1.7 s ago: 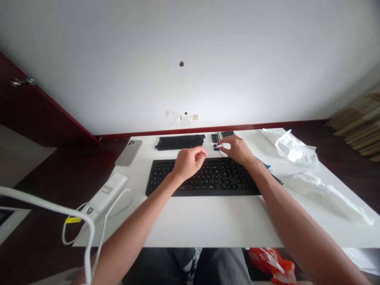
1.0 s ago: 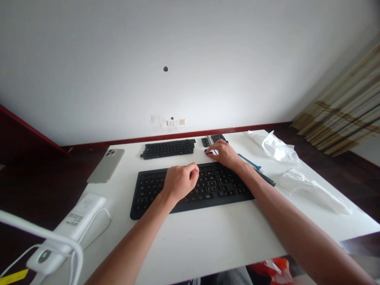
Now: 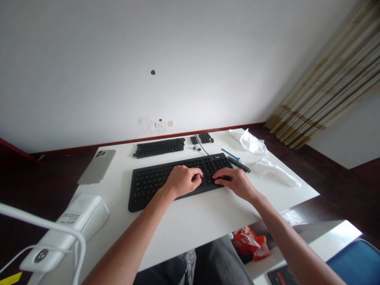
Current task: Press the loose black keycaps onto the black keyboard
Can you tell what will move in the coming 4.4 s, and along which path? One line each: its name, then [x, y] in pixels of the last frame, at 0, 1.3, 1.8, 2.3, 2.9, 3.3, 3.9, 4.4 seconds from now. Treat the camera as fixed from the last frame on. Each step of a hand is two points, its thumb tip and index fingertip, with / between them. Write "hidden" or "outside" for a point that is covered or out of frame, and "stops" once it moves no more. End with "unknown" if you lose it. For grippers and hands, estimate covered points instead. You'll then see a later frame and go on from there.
small black keycap: [195, 148] [195, 148] [195, 148] [195, 148] [196, 146] [212, 162] [213, 174] [213, 175]
left hand: [197, 176]/[202, 177] [195, 174]/[200, 175] [187, 167]/[192, 167] [194, 149]/[200, 145] [193, 149]/[199, 147] [209, 163]/[215, 164] [210, 174]/[216, 177] [212, 175]/[216, 176]
right hand: [216, 180]/[214, 179] [218, 178]/[212, 182] [211, 145]/[206, 146] stops

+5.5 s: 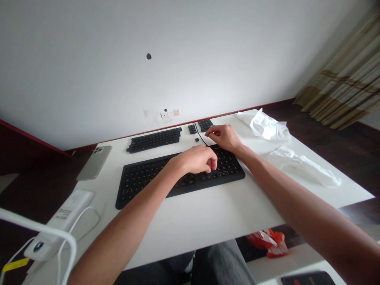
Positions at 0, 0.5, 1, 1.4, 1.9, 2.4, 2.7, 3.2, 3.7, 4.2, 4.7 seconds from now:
small black keycap: [197, 140] [197, 140] [197, 140] [197, 140] [197, 140] [197, 140] [197, 140] [196, 143] [222, 170] hidden hidden
left hand: [207, 170]/[214, 172] [206, 169]/[215, 169] [206, 169]/[211, 170] [205, 169]/[208, 171] [205, 171]/[205, 172] [196, 141]/[197, 136] [196, 141]/[199, 139] [196, 144]/[196, 143] [216, 170]/[223, 172] [211, 175]/[215, 174] [213, 174]/[216, 176]

